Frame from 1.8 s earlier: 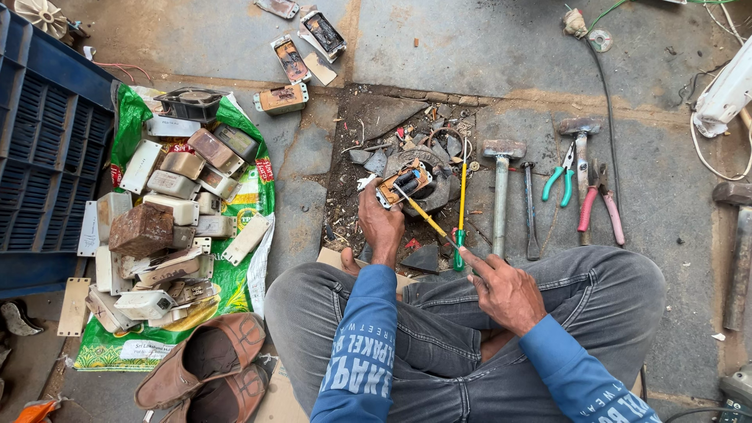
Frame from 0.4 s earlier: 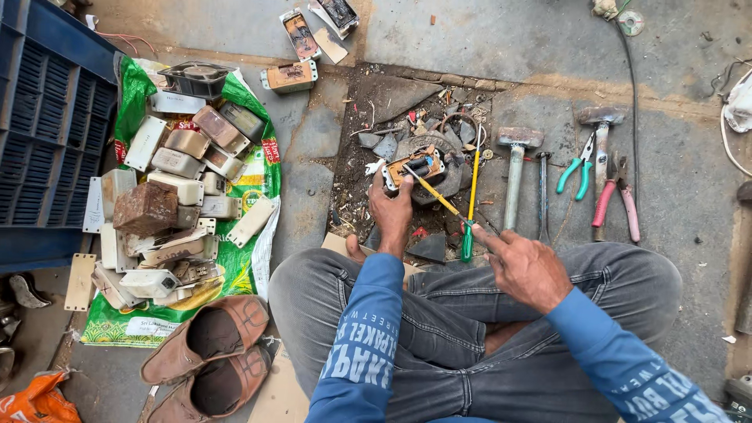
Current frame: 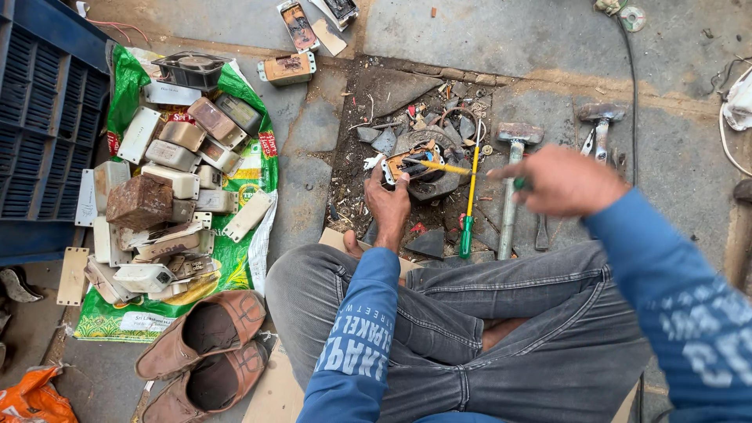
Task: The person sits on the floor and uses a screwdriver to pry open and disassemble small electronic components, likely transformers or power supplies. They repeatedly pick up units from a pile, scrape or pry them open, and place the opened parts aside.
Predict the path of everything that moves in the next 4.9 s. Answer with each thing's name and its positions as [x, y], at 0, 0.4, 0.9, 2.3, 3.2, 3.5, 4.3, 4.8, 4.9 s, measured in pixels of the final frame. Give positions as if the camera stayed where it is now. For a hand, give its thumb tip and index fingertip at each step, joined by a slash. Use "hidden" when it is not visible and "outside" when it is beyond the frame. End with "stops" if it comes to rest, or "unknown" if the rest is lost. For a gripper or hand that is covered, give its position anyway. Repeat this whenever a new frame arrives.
long yellow-shaft screwdriver with dark green handle: [472, 173] [464, 200] [467, 210] [554, 168] [537, 212] [535, 196] [531, 200] [534, 212] [533, 216]
open white choke case with orange and black interior: [411, 163] [413, 162] [412, 164] [429, 172] [432, 166] [434, 166] stops
left hand: [405, 175]/[379, 160] [408, 177]/[381, 163] [388, 174]/[378, 165] [434, 216]/[412, 131] [448, 204]/[408, 137] [448, 198]/[411, 136] [448, 204]/[424, 135] [453, 199]/[426, 137] [452, 197]/[425, 138]
right hand: [517, 198]/[489, 178] [491, 235]/[479, 207] [497, 252]/[487, 221] [554, 173]/[539, 156] [482, 186]/[454, 161] [471, 175]/[447, 153] [462, 173]/[454, 149] [468, 187]/[454, 157] [469, 191]/[456, 161]

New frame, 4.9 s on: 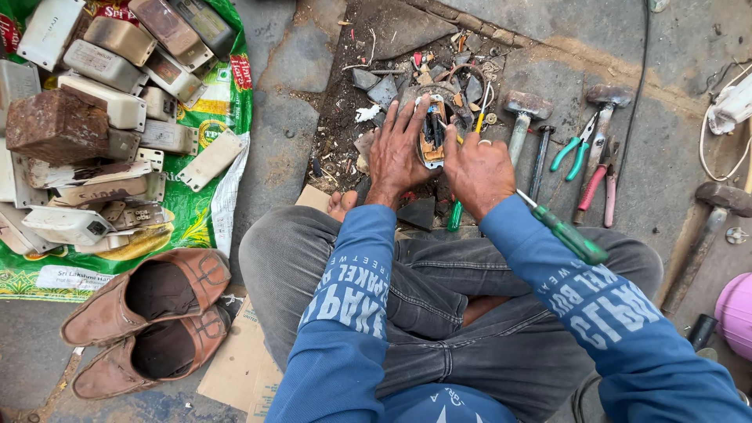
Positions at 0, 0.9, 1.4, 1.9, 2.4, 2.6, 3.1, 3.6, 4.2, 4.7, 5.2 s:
long yellow-shaft screwdriver with dark green handle: [524, 197] [537, 181] [530, 204] [549, 181] [528, 212] [525, 221] [519, 181] [515, 208] [517, 183] [509, 220] [515, 177]
left hand: [441, 165]/[425, 96] [444, 165]/[424, 93] [441, 165]/[422, 95] [440, 168]/[422, 92] [436, 168]/[421, 96] [441, 159]/[420, 90] [440, 164]/[410, 90] [435, 155]/[412, 92] [435, 163]/[410, 88] stops
right hand: [463, 163]/[454, 128] [468, 153]/[456, 118] [465, 171]/[455, 131] [475, 151]/[462, 124] [468, 174]/[456, 140] [460, 182]/[448, 150] [451, 146]/[440, 114] [451, 170]/[441, 137] [451, 147]/[442, 120] [446, 181]/[440, 149] [450, 142]/[438, 114]

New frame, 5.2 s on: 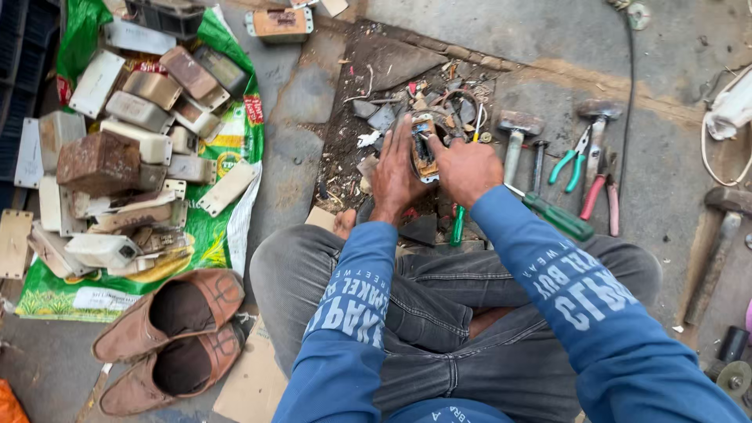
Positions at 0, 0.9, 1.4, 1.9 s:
long yellow-shaft screwdriver with dark green handle: [515, 190] [515, 190] [522, 226] [485, 200]
open white choke case with orange and black interior: [424, 147] [424, 147] [426, 146] [401, 113]
left hand: [438, 181]/[405, 111] [439, 180]/[406, 108] [444, 171]/[407, 104] [421, 141]/[365, 81]
right hand: [449, 161]/[436, 136] [447, 164]/[436, 139] [452, 198]/[442, 161] [484, 208]/[482, 187]

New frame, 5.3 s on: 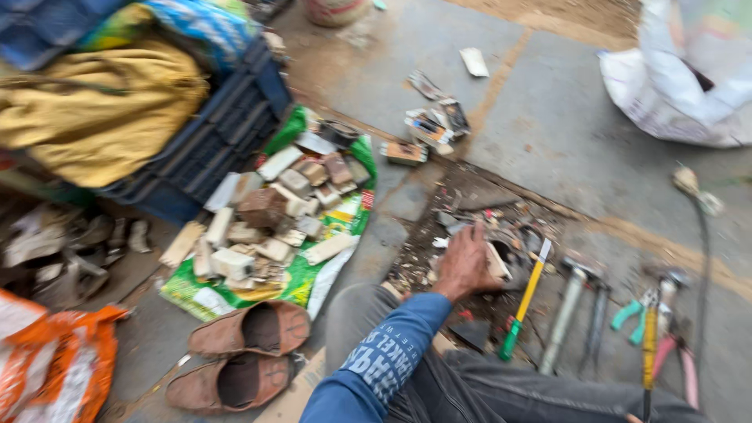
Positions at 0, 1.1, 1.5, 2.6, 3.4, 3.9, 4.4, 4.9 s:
long yellow-shaft screwdriver with dark green handle: [649, 358] [526, 345] [544, 328] [536, 334] [521, 353] [497, 347] [508, 354] [491, 346]
beige and brown choke case with dark markings: [495, 261] [479, 269] stops
left hand: [495, 281]/[478, 219] [484, 297]/[463, 243] [488, 295]/[467, 242] [497, 291]/[469, 239] [495, 294]/[468, 241] [496, 290]/[467, 238] [497, 292]/[467, 240] [494, 286]/[461, 239]
right hand: [585, 415]/[593, 394] [548, 410]/[545, 362] [591, 379]/[559, 338] [555, 411]/[546, 359] outside/[533, 368] [489, 401]/[499, 364] [500, 396]/[511, 363] [475, 382]/[491, 353]

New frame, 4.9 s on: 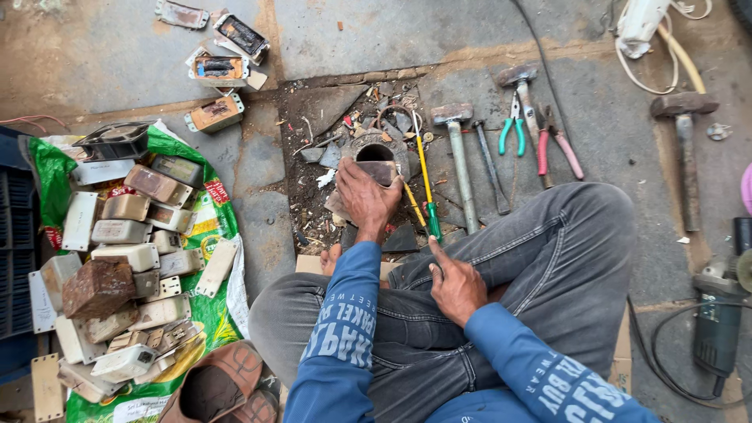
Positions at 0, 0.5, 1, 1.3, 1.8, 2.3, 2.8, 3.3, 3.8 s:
long yellow-shaft screwdriver with dark green handle: [427, 229] [429, 224] [444, 200] [450, 158] [436, 180] [422, 201] [440, 209] [460, 188] [434, 205]
beige and brown choke case with dark markings: [377, 173] [373, 172] [367, 172] [367, 172] [370, 184] [373, 168] [374, 168] [371, 166] [362, 166]
left hand: [399, 177]/[345, 156] [395, 178]/[343, 154] [385, 185]/[343, 148] [385, 185]/[345, 145] [388, 191]/[340, 149] [394, 182]/[344, 144] [393, 177]/[345, 143] [388, 184]/[349, 141] [385, 181]/[337, 145]
right hand: [432, 266]/[430, 234] [439, 259]/[438, 230] [464, 221]/[454, 204] [468, 159]/[456, 159] [396, 149]/[411, 150] [423, 232]/[428, 232] [468, 248]/[453, 220] [504, 211]/[476, 188] [477, 244]/[452, 210]

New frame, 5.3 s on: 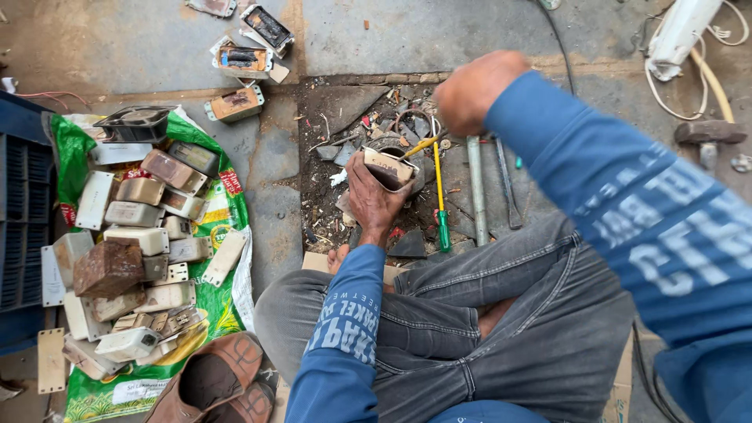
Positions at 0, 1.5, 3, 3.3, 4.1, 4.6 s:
long yellow-shaft screwdriver with dark green handle: [435, 139] [428, 161] [440, 195] [446, 231] [443, 192] [451, 181]
beige and brown choke case with dark markings: [387, 169] [371, 183] [352, 176] [354, 176] [361, 172] [358, 179]
left hand: [413, 182]/[361, 152] [398, 197]/[341, 163] [346, 170]/[335, 163] [347, 166]/[335, 160] [364, 164]/[346, 160] [363, 168]/[347, 162]
right hand: [467, 112]/[472, 114] [462, 165]/[458, 165] [476, 217]/[453, 196] [477, 271]/[457, 233] [473, 210]/[456, 194] [487, 184]/[457, 178]

